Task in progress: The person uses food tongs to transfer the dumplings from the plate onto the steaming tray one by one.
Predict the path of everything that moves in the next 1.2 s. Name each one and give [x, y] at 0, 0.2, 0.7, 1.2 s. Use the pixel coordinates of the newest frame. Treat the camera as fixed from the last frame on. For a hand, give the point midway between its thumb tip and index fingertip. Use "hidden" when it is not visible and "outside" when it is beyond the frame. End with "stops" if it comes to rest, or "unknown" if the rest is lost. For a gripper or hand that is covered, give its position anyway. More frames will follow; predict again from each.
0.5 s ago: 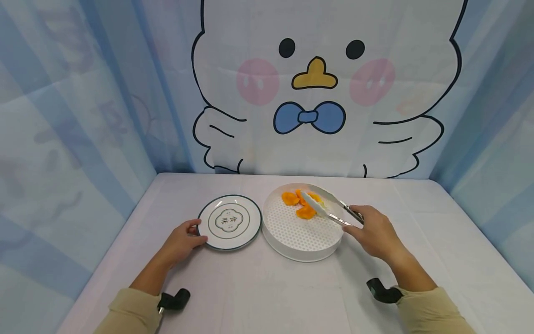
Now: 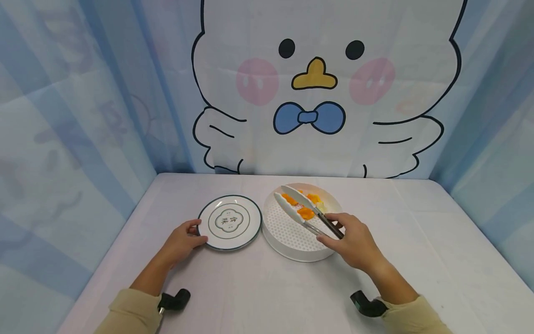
metal food tongs: [320, 224] [307, 232] [282, 243] [266, 255]
right hand: [323, 225] [310, 233] [284, 246] [266, 257]

